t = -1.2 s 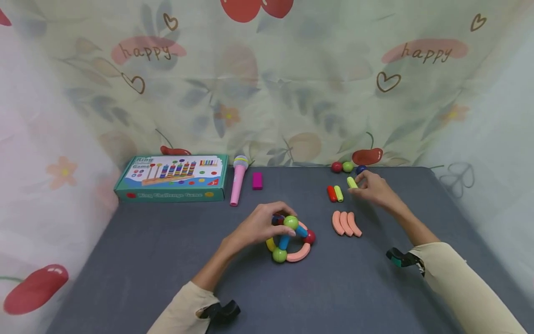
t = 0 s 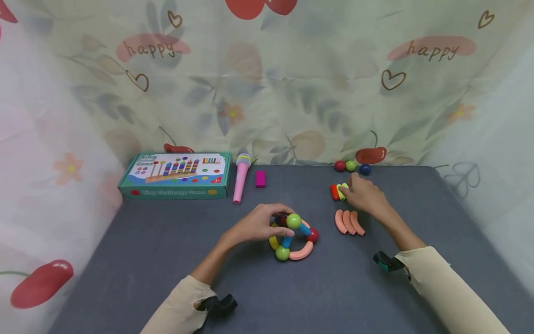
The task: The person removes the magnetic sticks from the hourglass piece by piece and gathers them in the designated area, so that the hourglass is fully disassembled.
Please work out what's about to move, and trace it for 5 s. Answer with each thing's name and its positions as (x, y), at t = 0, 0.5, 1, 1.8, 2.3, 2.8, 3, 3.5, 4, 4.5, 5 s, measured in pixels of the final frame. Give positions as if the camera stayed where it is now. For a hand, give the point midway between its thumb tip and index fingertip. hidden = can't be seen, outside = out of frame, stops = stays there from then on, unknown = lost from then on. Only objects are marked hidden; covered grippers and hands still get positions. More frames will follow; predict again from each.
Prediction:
green magnetic ball: (294, 221) (296, 223) (296, 221) (296, 217) (301, 213) (304, 201) (322, 185) (378, 168) (370, 167) stops
left hand: (294, 224) (295, 224) (293, 225) (293, 222) (295, 222) (293, 222) (290, 222) (283, 222) stops
right hand: (340, 189) (290, 223) (291, 220) (294, 214) (301, 210) (305, 198) (322, 181) (373, 168) (363, 166) stops

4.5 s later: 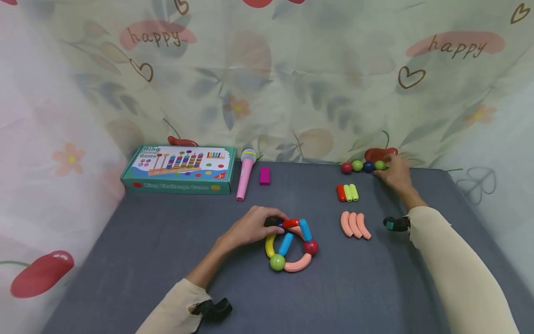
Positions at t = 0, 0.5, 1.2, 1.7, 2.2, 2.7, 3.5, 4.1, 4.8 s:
blue straight magnetic stick: (305, 230) (305, 230) (308, 226) (328, 207) (367, 188) (360, 193) stops
blue straight magnetic stick: (286, 244) (286, 244) (286, 244) (286, 244) (286, 244) (286, 244) (286, 244) (296, 244) (330, 210)
red magnetic ball: (311, 247) (311, 247) (311, 247) (311, 247) (311, 247) (311, 247) (313, 234) stops
yellow curved magnetic stick: (270, 245) (270, 245) (270, 245) (270, 245) (270, 245) (270, 245) (270, 245) (280, 252) (281, 252)
green magnetic ball: (278, 263) (278, 263) (278, 263) (278, 263) (278, 263) (278, 263) (278, 263) (299, 265) (300, 262)
right hand: (376, 166) (374, 165) (307, 229) (325, 209) (363, 189) (358, 191) (303, 239) (298, 248) (328, 213)

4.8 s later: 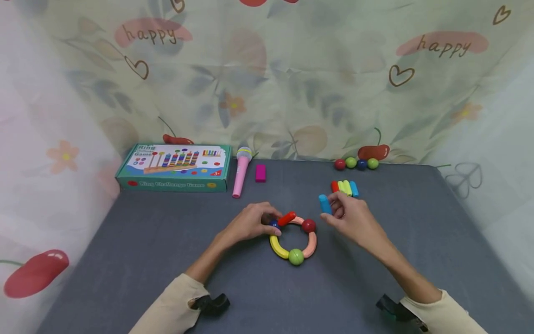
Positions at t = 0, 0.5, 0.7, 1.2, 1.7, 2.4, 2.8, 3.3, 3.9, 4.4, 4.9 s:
blue straight magnetic stick: (325, 204) (367, 175) (366, 185) (359, 188) stops
red straight magnetic stick: (286, 219) (286, 219) (286, 219) (286, 219) (286, 219) (279, 223) (279, 221) (296, 206) (366, 173) (367, 188) (366, 188)
red magnetic ball: (309, 225) (309, 225) (309, 225) (309, 225) (309, 225) (309, 225) (309, 225) (309, 225) (299, 229) stops
pink curved magnetic stick: (297, 220) (297, 220) (297, 220) (297, 220) (297, 220) (297, 220) (297, 220) (297, 220) (285, 218) (291, 220) (296, 224)
dark blue magnetic ball: (274, 224) (275, 224) (275, 224) (275, 225) (275, 225) hidden hidden (276, 226) (266, 218) (269, 214) (271, 210)
yellow curved magnetic stick: (277, 247) (277, 247) (277, 247) (277, 247) (277, 247) (277, 247) (277, 247) (277, 247) (261, 238) hidden hidden
green magnetic ball: (296, 256) (296, 256) (296, 256) (296, 256) (296, 256) (296, 256) (296, 256) (296, 256) (273, 251) (270, 249) (271, 241)
pink curved magnetic stick: (311, 246) (311, 246) (311, 246) (311, 246) (311, 246) (311, 246) (311, 246) (311, 246) (293, 251) stops
left hand: (281, 224) (282, 225) (281, 225) (281, 225) (281, 224) (279, 226) (280, 226) (281, 226) (273, 217) (289, 227) (291, 236)
right hand: (323, 208) (363, 177) (363, 184) (359, 188) (336, 188) (277, 225) (276, 227) (292, 210) (361, 177) (366, 187) (358, 184)

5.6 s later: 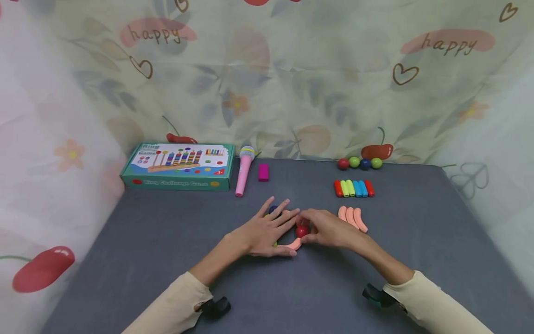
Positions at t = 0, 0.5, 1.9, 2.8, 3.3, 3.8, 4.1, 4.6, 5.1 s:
red magnetic ball: (302, 230) (303, 230) (381, 171) (387, 163) stops
right hand: (299, 230) (299, 230) (374, 172) (385, 163) (388, 162) (370, 159) (305, 209) (303, 227) (305, 223)

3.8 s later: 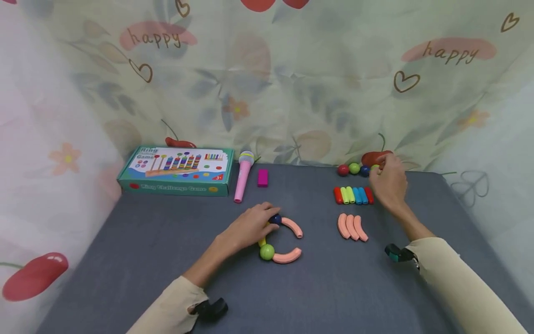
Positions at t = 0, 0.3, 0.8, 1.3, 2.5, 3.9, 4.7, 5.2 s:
pink curved magnetic stick: (293, 225) (293, 225) (298, 235) (303, 228) (373, 208) (366, 229) stops
dark blue magnetic ball: (275, 219) (279, 220) (280, 222) (279, 222) (277, 224) (293, 231) (304, 242) (355, 200)
yellow curved magnetic stick: (262, 241) (263, 240) (263, 241) (264, 242) (261, 242) (280, 231) stops
pink curved magnetic stick: (288, 257) (288, 257) (288, 257) (288, 257) (288, 257) (279, 273) (272, 280) (274, 279)
left hand: (281, 218) (283, 218) (284, 221) (284, 220) (281, 223) (284, 231) (283, 236) (282, 231)
right hand: (371, 166) (305, 215) (302, 234) (304, 230) (372, 212) (291, 231) (299, 241) (349, 200)

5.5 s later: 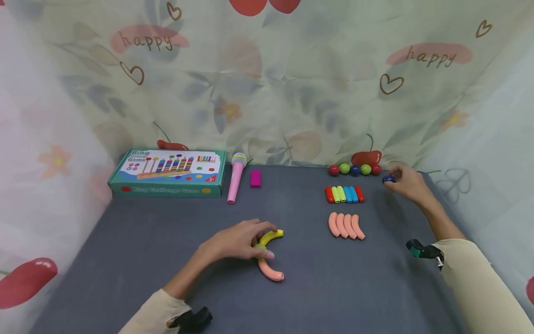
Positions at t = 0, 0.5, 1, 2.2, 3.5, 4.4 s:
yellow curved magnetic stick: (271, 236) (273, 235) (273, 235) (273, 231) (358, 209) (365, 228)
left hand: (274, 241) (265, 252) (265, 251) (266, 251) (272, 244) (272, 244)
right hand: (382, 178) (387, 172) (384, 168) (374, 171) (355, 212) (363, 225)

